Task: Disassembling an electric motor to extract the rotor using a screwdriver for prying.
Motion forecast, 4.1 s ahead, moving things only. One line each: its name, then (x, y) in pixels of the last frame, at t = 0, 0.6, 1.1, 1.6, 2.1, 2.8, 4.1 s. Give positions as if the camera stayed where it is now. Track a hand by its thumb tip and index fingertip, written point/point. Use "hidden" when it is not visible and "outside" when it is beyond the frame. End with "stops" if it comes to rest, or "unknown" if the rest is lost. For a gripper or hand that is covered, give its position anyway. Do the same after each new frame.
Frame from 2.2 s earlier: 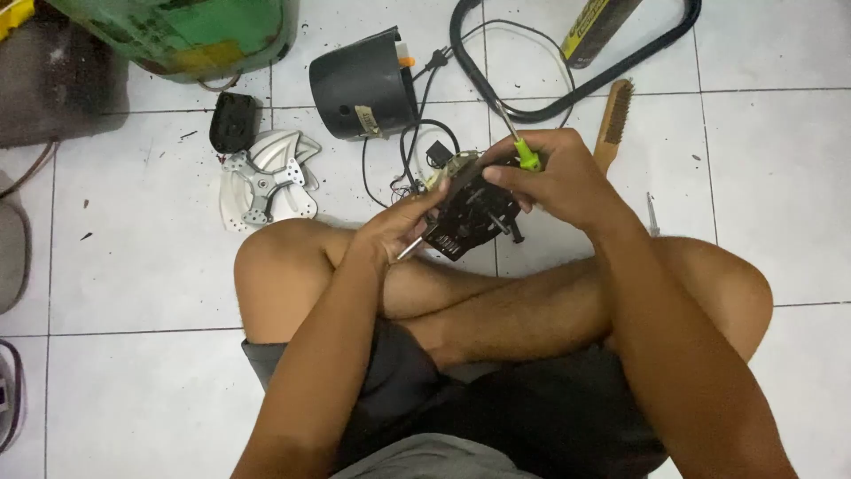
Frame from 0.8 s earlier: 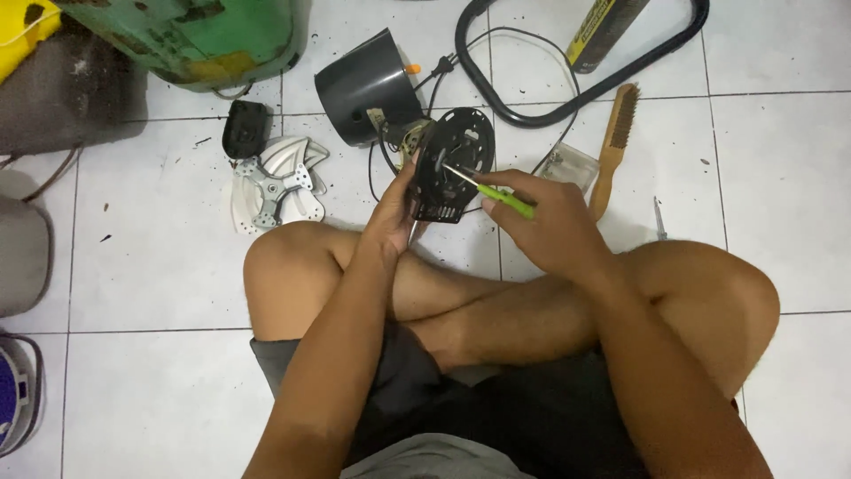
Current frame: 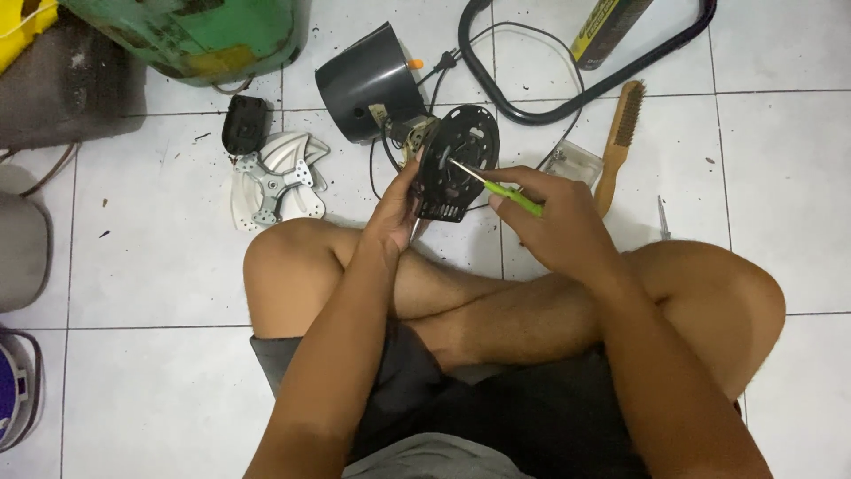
green-handled screwdriver: (503, 190) (512, 195) (497, 194) (515, 211) (508, 204) (506, 191) (522, 193)
metal electric fan motor: (420, 144) (427, 147) (433, 152) (435, 158) (430, 161) (421, 156) (423, 156)
black perforated motor cover plate: (457, 161) (463, 166) (466, 172) (467, 179) (464, 181) stops
left hand: (418, 151)/(433, 158) (413, 156)/(428, 160) (439, 158)/(439, 165) (439, 166)/(433, 191) (439, 168)/(432, 190) (429, 161)/(426, 186) (437, 161)/(432, 177)
right hand: (500, 196)/(488, 176) (510, 202)/(497, 179) (507, 202)/(498, 184) (509, 210)/(493, 191) (504, 207)/(515, 188) (493, 199)/(518, 189) (529, 175)/(520, 214)

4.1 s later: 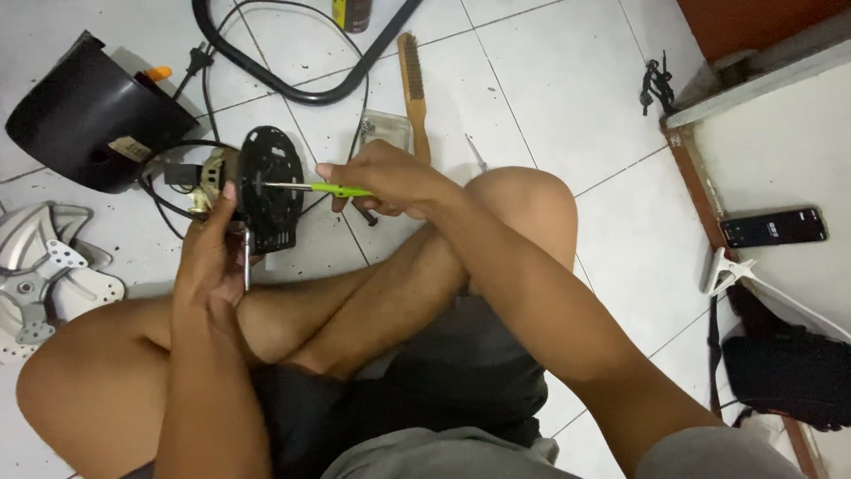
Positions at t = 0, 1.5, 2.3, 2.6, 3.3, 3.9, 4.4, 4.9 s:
green-handled screwdriver: (323, 188) (331, 198) (317, 194) (324, 199) (318, 206) (318, 200) (327, 204) (309, 193)
metal electric fan motor: (215, 184) (227, 194) (213, 199) (224, 196) (231, 201) (223, 197) (223, 198) (206, 200)
black perforated motor cover plate: (270, 189) (274, 200) (264, 200) (272, 201) (276, 207) (272, 200) (269, 205) (257, 199)
left hand: (231, 184)/(241, 200) (245, 188)/(251, 217) (228, 192)/(242, 221) (239, 195)/(249, 223) (243, 200)/(254, 227) (236, 192)/(250, 219) (236, 195)/(248, 223) (220, 197)/(237, 227)
right hand: (319, 168)/(335, 207) (331, 170)/(359, 208) (315, 192)/(344, 194) (320, 202)/(342, 193) (327, 195)/(339, 201) (318, 189)/(344, 199) (306, 190)/(347, 225) (305, 197)/(333, 186)

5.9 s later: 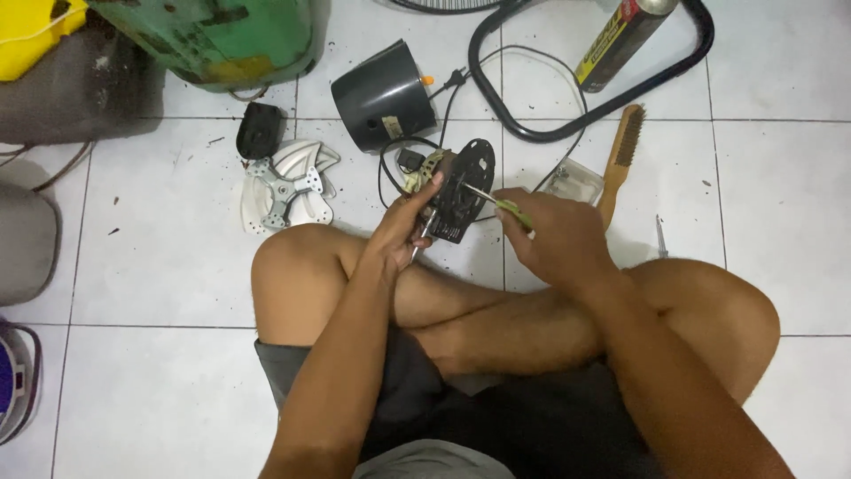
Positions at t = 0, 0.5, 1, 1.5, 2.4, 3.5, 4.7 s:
right hand: (507, 207)/(499, 195) (506, 206)/(498, 201) (510, 215)/(513, 210) (513, 195)/(499, 191) (512, 200)/(509, 203) (524, 189)/(532, 229) (527, 185)/(533, 231)

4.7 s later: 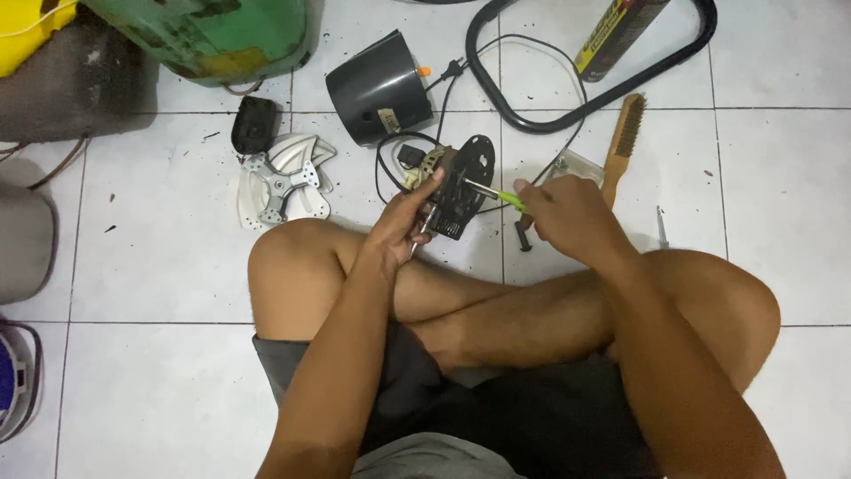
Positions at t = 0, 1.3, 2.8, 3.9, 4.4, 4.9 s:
right hand: (525, 179)/(532, 226) (526, 174)/(533, 223) (524, 179)/(532, 218) (509, 196)/(523, 198) (486, 190)/(485, 183) (478, 189)/(477, 177)

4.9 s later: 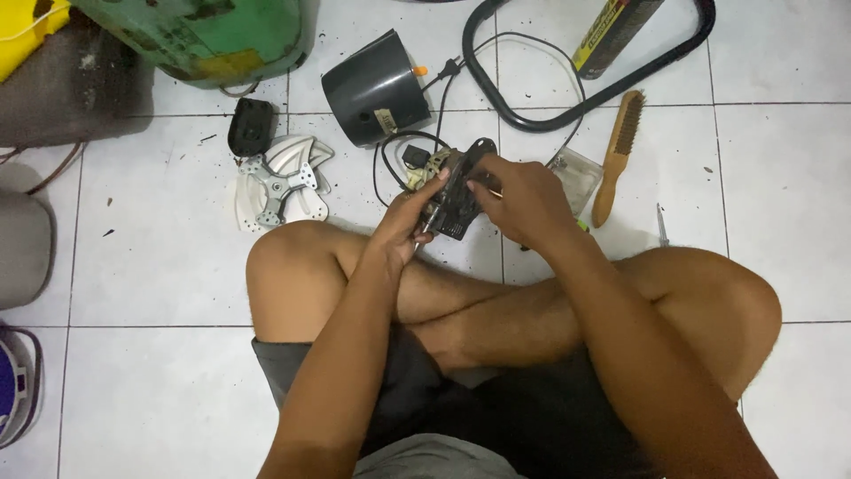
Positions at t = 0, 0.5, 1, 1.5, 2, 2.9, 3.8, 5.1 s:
green-handled screwdriver: (497, 193) (545, 165) (584, 142) (589, 161) (593, 181) (564, 222) (551, 219) (533, 233)
metal electric fan motor: (431, 169) (433, 170) (428, 167) (426, 163) (420, 161) (407, 162) (422, 170) (434, 163)
black perforated motor cover plate: (461, 188) (463, 192) (461, 187) (461, 179) (460, 174) (467, 160) (489, 159) (464, 179)
left hand: (453, 169)/(443, 197) (451, 171)/(439, 195) (450, 163)/(440, 192) (440, 160)/(436, 191) (433, 150)/(438, 178) (406, 155)/(433, 185) (367, 156)/(432, 172) (439, 194)/(412, 162)
right hand: (478, 188)/(477, 176) (486, 187)/(486, 183) (574, 160)/(575, 159) (566, 169)/(568, 166) (559, 152)/(555, 159) (522, 160)/(517, 157) (530, 162)/(527, 158) (477, 151)/(466, 149)

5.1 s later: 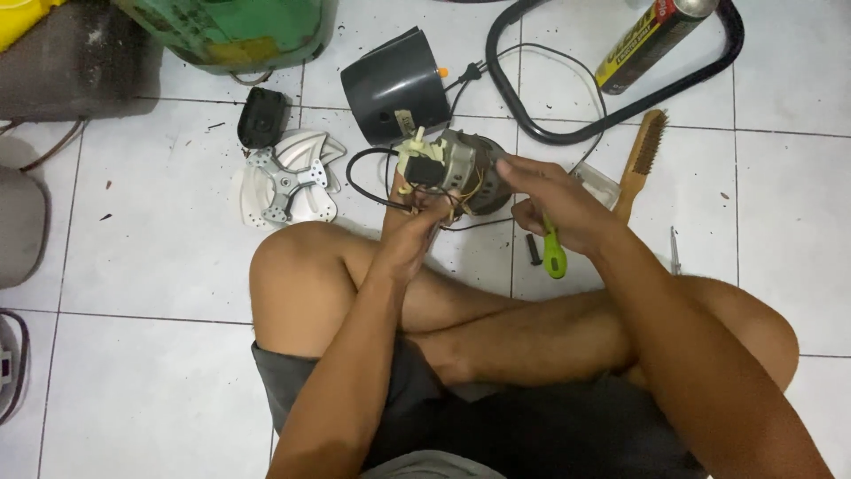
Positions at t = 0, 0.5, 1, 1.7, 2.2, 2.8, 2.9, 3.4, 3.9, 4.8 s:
green-handled screwdriver: (552, 246) (552, 247) (567, 249) (549, 256) (538, 261) (543, 243) (550, 237) (597, 247) (586, 256) (592, 260)
metal electric fan motor: (455, 166) (456, 171) (442, 169) (448, 173) (461, 159) (488, 160) (493, 155) (511, 183) (483, 229) (459, 186)
left hand: (457, 199)/(431, 164) (472, 208)/(430, 150) (406, 163)/(431, 170) (396, 166)/(449, 174) (451, 186)/(452, 167) (484, 222)/(470, 177) (495, 237)/(492, 214) (383, 159)/(413, 140) (478, 206)/(480, 195) (416, 166)/(434, 167)
right hand: (503, 159)/(488, 155) (506, 160)/(488, 163) (510, 171)/(502, 156) (487, 191)/(494, 130) (487, 173)/(481, 176) (507, 167)/(515, 145) (512, 165)/(522, 146) (504, 191)/(527, 163) (475, 235)/(489, 206) (564, 191)/(557, 236)

